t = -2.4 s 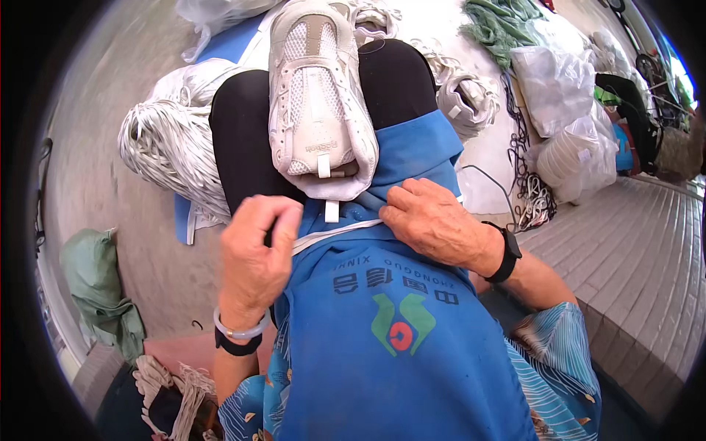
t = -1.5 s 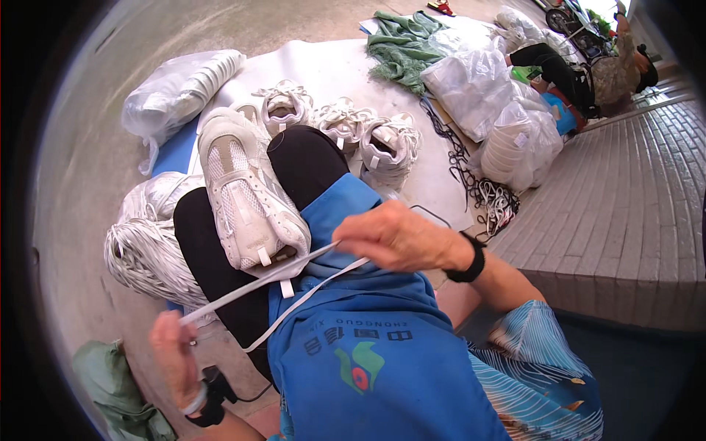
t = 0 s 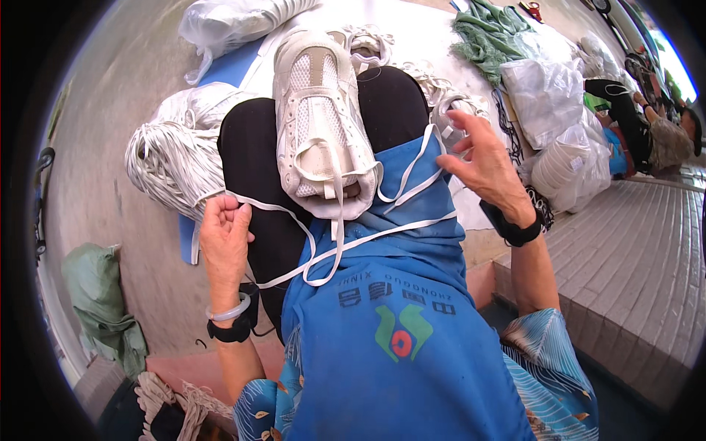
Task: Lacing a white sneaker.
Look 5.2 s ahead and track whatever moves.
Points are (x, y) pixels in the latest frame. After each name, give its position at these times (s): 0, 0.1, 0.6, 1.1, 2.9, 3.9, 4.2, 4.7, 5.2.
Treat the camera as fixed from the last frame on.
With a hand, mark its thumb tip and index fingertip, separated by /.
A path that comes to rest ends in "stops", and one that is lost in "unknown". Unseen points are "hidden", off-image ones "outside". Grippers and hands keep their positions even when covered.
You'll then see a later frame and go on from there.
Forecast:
white mesh sneaker: (322, 127) (322, 127) (322, 127) (322, 127) (322, 127) (320, 120) (320, 119) (317, 119) (319, 113)
flat white shoelace: (338, 209) (338, 214) (343, 216) (334, 226) (345, 167) (340, 178) (336, 177) (334, 179) (338, 184)
left hand: (246, 199)/(239, 203) (245, 199)/(237, 202) (320, 232)/(319, 228) (347, 257)/(349, 242) (245, 139)/(250, 115) (304, 116)/(289, 128) (303, 113)/(287, 125) (304, 112)/(287, 119) (308, 111)/(296, 116)
right hand: (445, 149)/(450, 115) (462, 144)/(463, 113) (425, 178)/(422, 176) (338, 245)/(343, 248) (355, 101)/(351, 97) (344, 98)/(354, 100) (340, 102)/(343, 105) (329, 106)/(330, 99) (337, 107)/(335, 98)

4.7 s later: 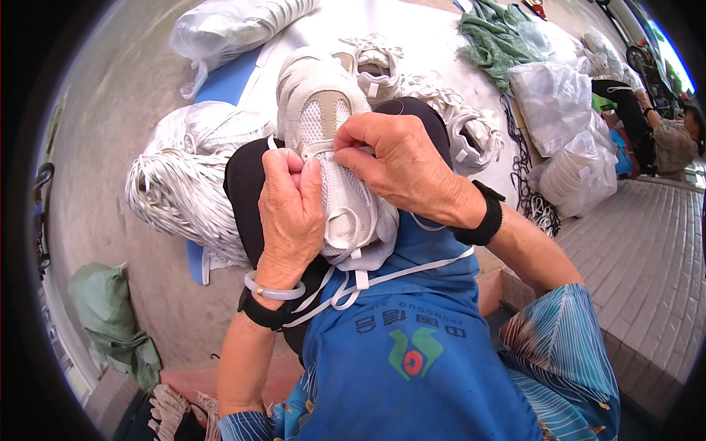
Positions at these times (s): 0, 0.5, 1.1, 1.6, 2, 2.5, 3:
white mesh sneaker: (331, 163) (333, 157) (340, 157) (326, 161) (324, 167) (318, 188) (325, 156)
flat white shoelace: (355, 234) (359, 238) (360, 232) (355, 246) (329, 276) (327, 277) (332, 284)
left hand: (317, 160)/(299, 166) (321, 157)/(308, 162) (325, 163)/(320, 155) (263, 188)/(275, 188) (264, 188)/(249, 179) (253, 189)/(254, 180) (271, 198)/(292, 195)
right hand: (345, 154)/(345, 145) (353, 155)/(351, 145) (366, 158)/(367, 143) (334, 174)/(326, 162) (343, 169)/(341, 162) (306, 164)/(311, 154) (326, 245)/(331, 257)

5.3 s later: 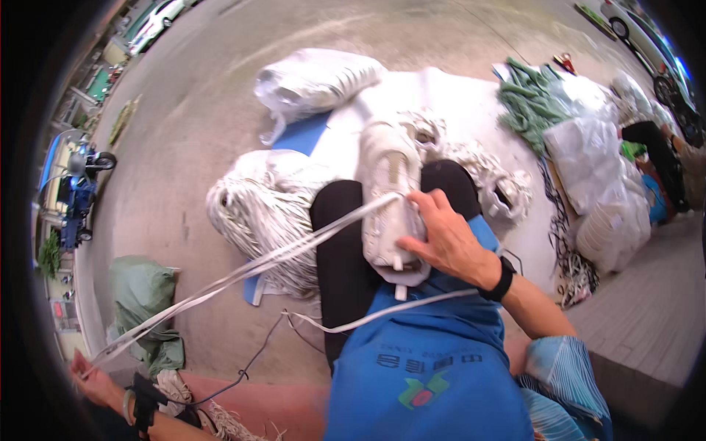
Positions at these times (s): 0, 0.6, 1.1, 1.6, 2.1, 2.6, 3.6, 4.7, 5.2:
flat white shoelace: (254, 268) (299, 257) (315, 228) (364, 252) (407, 201) (392, 195) stops
right hand: (406, 238)/(414, 200) (321, 241)/(305, 211) (333, 237)/(327, 221) (536, 135)/(520, 145) (631, 192)/(632, 178) (416, 211)/(421, 202) (442, 166)/(433, 155) (412, 194)/(415, 192) (415, 189)/(418, 192)

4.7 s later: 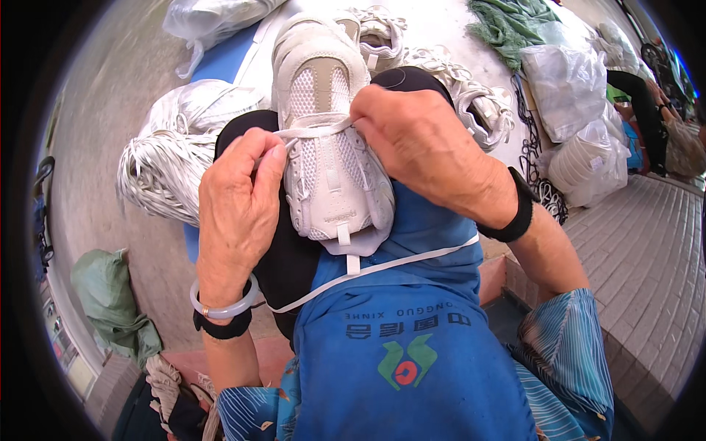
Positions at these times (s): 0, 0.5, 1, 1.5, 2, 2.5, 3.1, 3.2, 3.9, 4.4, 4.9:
white mesh sneaker: (331, 138) (329, 138) (330, 135) (331, 138) (329, 139) (333, 131) (334, 132) (334, 132) (325, 123) (323, 127) (324, 115)
flat white shoelace: (320, 128) (322, 126) (325, 127) (326, 124) (322, 130) (327, 118) (329, 126) (329, 127) (310, 126) (327, 125) (301, 116)
left hand: (280, 146)/(277, 153) (274, 133)/(271, 133) (295, 126)/(285, 129) (303, 133)/(288, 128) (332, 149)/(285, 107) (337, 137)/(286, 92) (334, 149)/(309, 122) (337, 155)/(321, 146) (306, 163)/(296, 148) (301, 170)/(288, 125) (303, 157)/(293, 114)
right hand: (359, 123)/(365, 119) (364, 114)/(369, 118) (356, 116)/(364, 119) (361, 174)/(376, 126) (368, 151)/(366, 133) (372, 149)/(363, 126) (381, 154)/(364, 134) (382, 161)/(369, 141) (354, 167)/(334, 142) (334, 232)/(332, 216) (319, 128)/(341, 134)

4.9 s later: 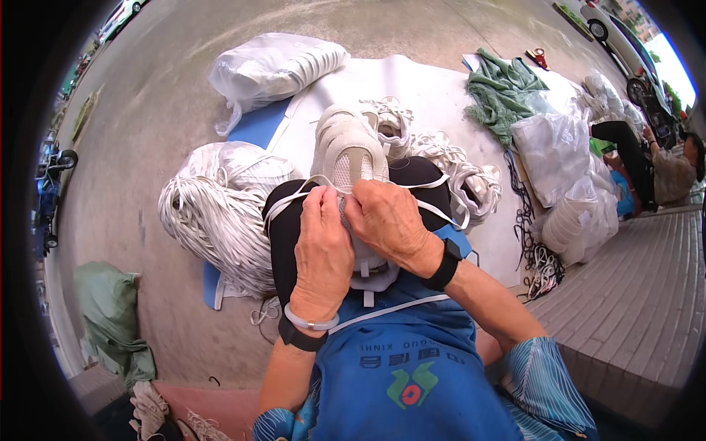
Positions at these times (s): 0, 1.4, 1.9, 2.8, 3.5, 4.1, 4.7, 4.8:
flat white shoelace: (336, 189) (329, 202) (328, 203) (336, 198) (335, 198) (328, 197) (334, 197) (334, 198)
left hand: (335, 219)/(332, 186) (323, 197)/(317, 196) (323, 193)/(315, 194) (335, 229)/(329, 198) (330, 222)/(326, 189) (319, 210)/(325, 192) stops
right hand: (348, 199)/(363, 205) (330, 209)/(343, 206) (331, 212)/(344, 209) (336, 211)/(350, 209) (332, 211)/(347, 207) (330, 212)/(342, 207) (343, 207)/(353, 205) (343, 207)/(354, 205)

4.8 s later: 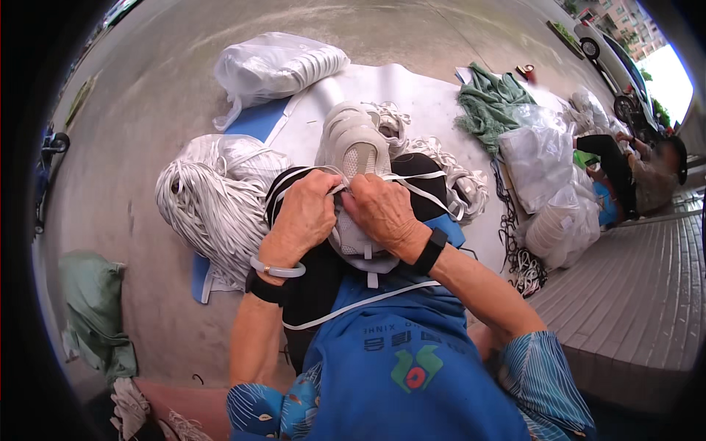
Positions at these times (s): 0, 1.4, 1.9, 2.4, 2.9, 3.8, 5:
flat white shoelace: (341, 186) (337, 179) (356, 182) (501, 253) (405, 263) (363, 232) (360, 232)
left hand: (328, 196)/(336, 179) (362, 219)/(341, 189) (360, 215)/(342, 184) (379, 188)/(408, 205) (454, 347)/(456, 358) (345, 199)/(345, 189) (342, 196)/(342, 192)
right hand: (349, 196)/(358, 195) (356, 197)/(355, 190) (374, 189)/(378, 198) (685, 341)/(677, 352) (409, 226)/(393, 260) (361, 259)/(364, 262) (362, 255)/(351, 261)

